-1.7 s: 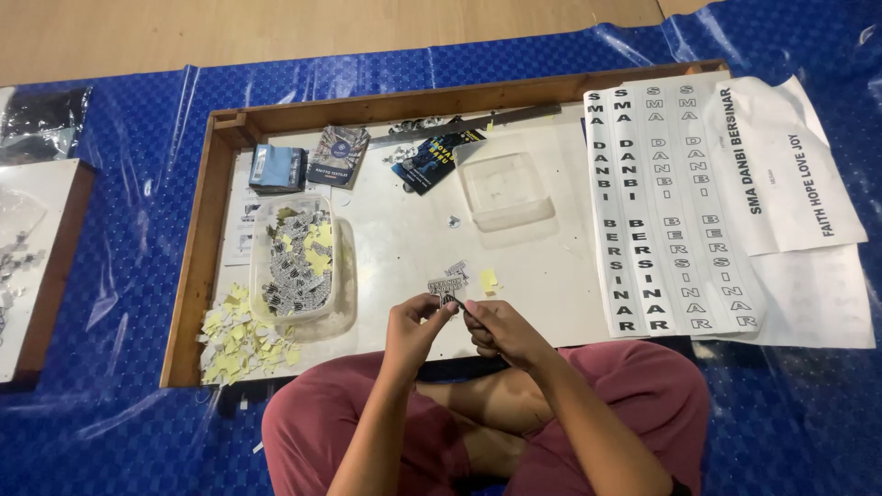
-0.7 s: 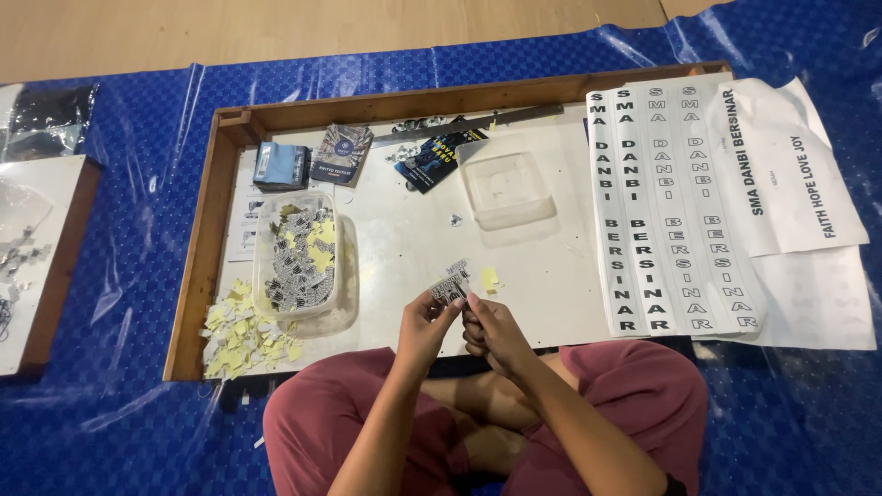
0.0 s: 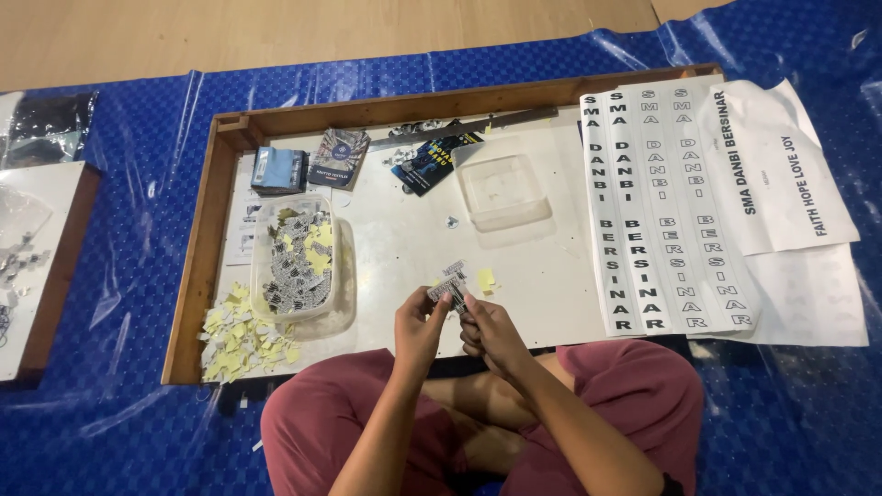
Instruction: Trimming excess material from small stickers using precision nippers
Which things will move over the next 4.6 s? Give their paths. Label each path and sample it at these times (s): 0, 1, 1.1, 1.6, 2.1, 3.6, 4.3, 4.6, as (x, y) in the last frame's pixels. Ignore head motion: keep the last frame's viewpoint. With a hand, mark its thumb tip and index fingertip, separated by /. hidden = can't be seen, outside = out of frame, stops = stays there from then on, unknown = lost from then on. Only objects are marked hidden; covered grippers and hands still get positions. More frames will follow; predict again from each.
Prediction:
black precision nippers: (462, 303) (464, 295) (462, 295) (461, 303) (470, 309) (463, 299) (496, 273) (472, 305)
small black-and-white printed sticker: (446, 292) (451, 296) (452, 298) (458, 306) (461, 306) (462, 306) (461, 308) (452, 305)
right hand: (467, 291)/(474, 320) (469, 290)/(473, 317) (470, 291)/(473, 318) (466, 294)/(461, 321) (474, 298)/(467, 321) (469, 302)/(459, 317) (496, 276)/(487, 291) (455, 315)/(457, 310)

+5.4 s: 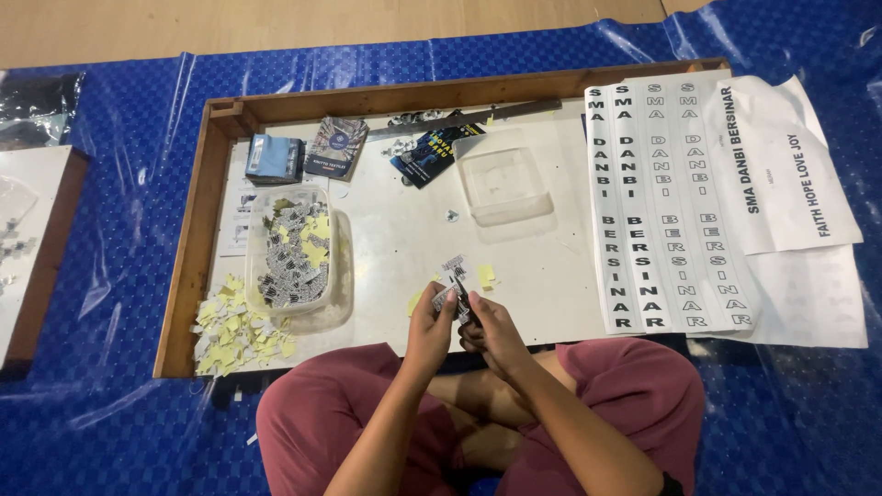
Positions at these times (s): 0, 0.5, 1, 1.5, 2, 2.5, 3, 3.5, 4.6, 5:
black precision nippers: (462, 295) (462, 296) (463, 296) (463, 296) (461, 300) (460, 299) (464, 290) (489, 282) (487, 284) (466, 305)
small black-and-white printed sticker: (451, 300) (452, 304) (452, 307) (452, 304) (443, 307) (445, 306) (453, 305) (456, 309) (448, 293) (437, 289)
left hand: (450, 293)/(454, 303) (449, 294)/(453, 305) (453, 296)/(457, 308) (454, 296)/(455, 305) (455, 298)/(451, 308) (454, 299)/(452, 309) (461, 298)/(459, 309) (471, 305)/(463, 314) (459, 299)/(461, 301) (448, 296)/(448, 299)
right hand: (472, 291)/(469, 321) (470, 290)/(466, 319) (471, 293)/(465, 318) (473, 289)/(473, 317) (466, 290)/(476, 320) (465, 291)/(473, 319) (472, 289)/(465, 313) (493, 272)/(480, 295) (483, 288)/(477, 304) (471, 291)/(467, 321)

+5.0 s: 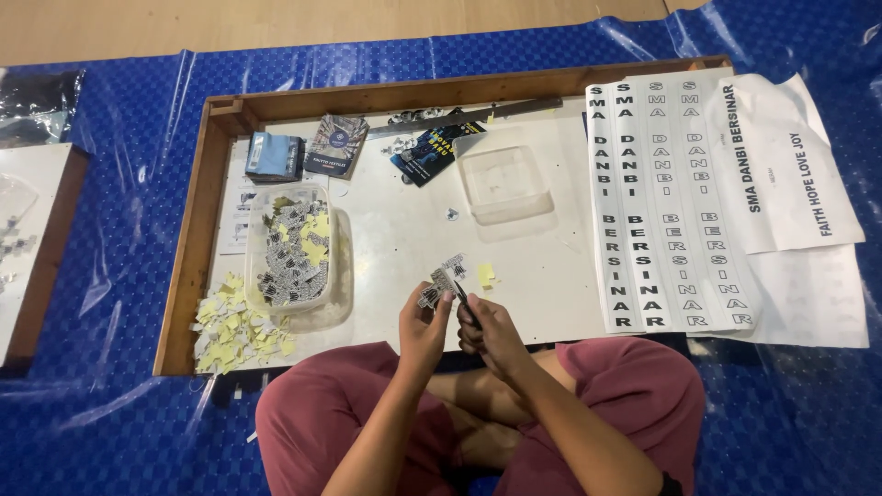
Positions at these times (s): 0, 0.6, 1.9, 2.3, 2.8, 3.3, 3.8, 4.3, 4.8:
small black-and-white printed sticker: (437, 288) (441, 291) (447, 295) (447, 296) (447, 297) (442, 298) (444, 298) stops

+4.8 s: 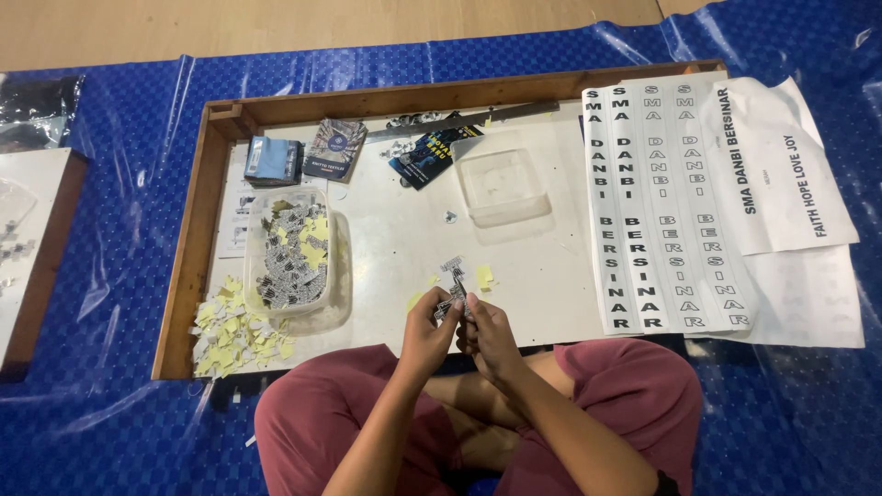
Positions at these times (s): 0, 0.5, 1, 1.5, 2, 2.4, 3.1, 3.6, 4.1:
black precision nippers: (462, 293) (465, 291) (481, 289) (478, 291) (475, 287) (483, 292) (468, 307) stops
small black-and-white printed sticker: (449, 303) (450, 304) (448, 300) (452, 295) (459, 307) (449, 299) (437, 296) stops
right hand: (468, 291)/(473, 318) (473, 290)/(475, 316) (469, 298)/(468, 300) (465, 298)/(464, 305) (479, 284)/(474, 312) (470, 299)/(469, 301) (468, 294)/(464, 326) stops

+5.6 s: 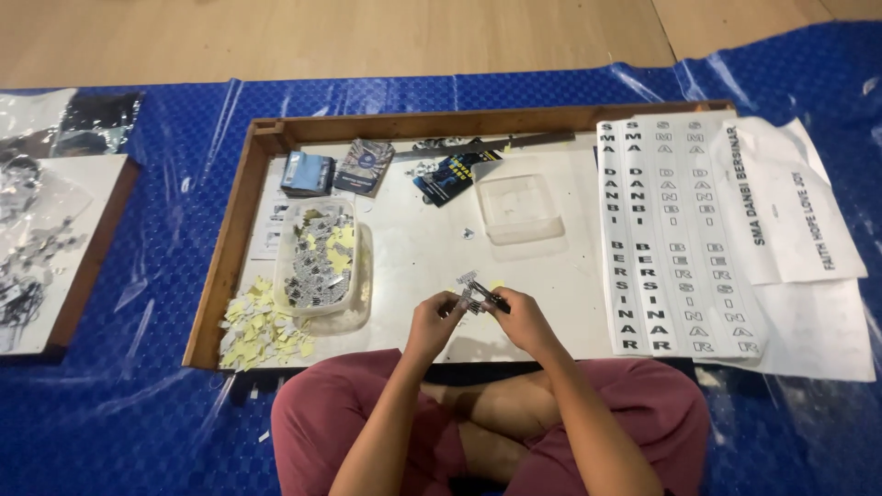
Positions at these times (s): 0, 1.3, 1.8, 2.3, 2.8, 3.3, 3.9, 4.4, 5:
black precision nippers: (487, 295) (497, 285) (514, 278) (531, 284) (532, 285) (524, 284) (494, 293) (513, 281) (505, 281)
small black-and-white printed sticker: (466, 302) (412, 283) (304, 267) hidden hidden hidden hidden hidden hidden
left hand: (467, 307)/(464, 305) (422, 288)/(423, 280) (316, 267)/(310, 267) (401, 280)/(400, 269) (440, 319)/(443, 302) (433, 300)/(434, 276) (413, 287)/(419, 275) (460, 296)/(464, 279) (455, 301)/(449, 289)
right hand: (483, 303)/(485, 304) (486, 292)/(485, 293) (505, 285)/(501, 289) (521, 287)/(514, 290) (523, 290)/(516, 291) (506, 291)/(510, 288) (483, 306)/(492, 300) (503, 281)/(505, 294) (499, 293)/(492, 290)

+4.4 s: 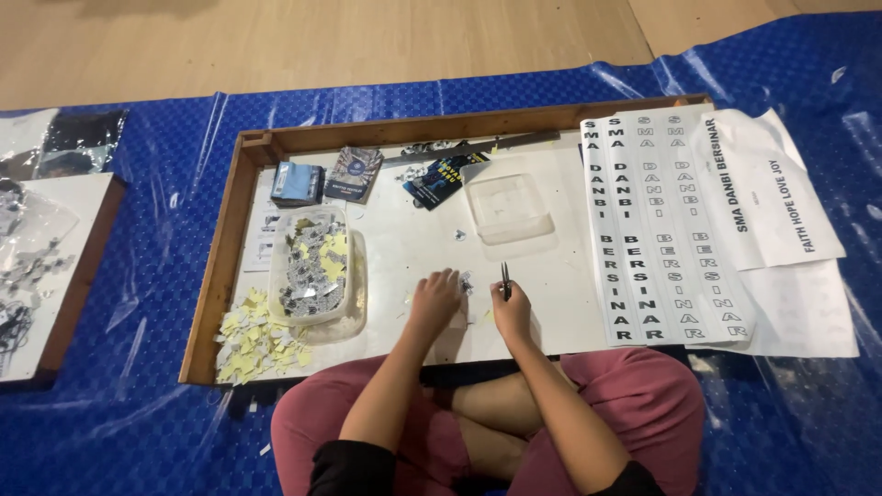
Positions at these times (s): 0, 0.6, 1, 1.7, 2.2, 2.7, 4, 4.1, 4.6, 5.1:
black precision nippers: (506, 281) (498, 282) (496, 291) (491, 283) (499, 284) (505, 295) (482, 320) stops
square translucent sticker with black logo: (464, 282) (464, 282) (460, 285) (473, 290) (472, 293) (468, 304) (458, 295) stops
left hand: (453, 298)/(456, 282) (448, 304)/(442, 292) (452, 305)/(444, 298) (463, 300)/(457, 273) (465, 302)/(457, 295) (469, 307)/(464, 304) (466, 309)/(450, 331) stops
right hand: (495, 281)/(498, 295) (492, 293)/(485, 291) (481, 293)/(484, 302) (480, 287)/(484, 282) (482, 297)/(486, 293) (489, 306)/(492, 299) (483, 304)/(482, 334) stops

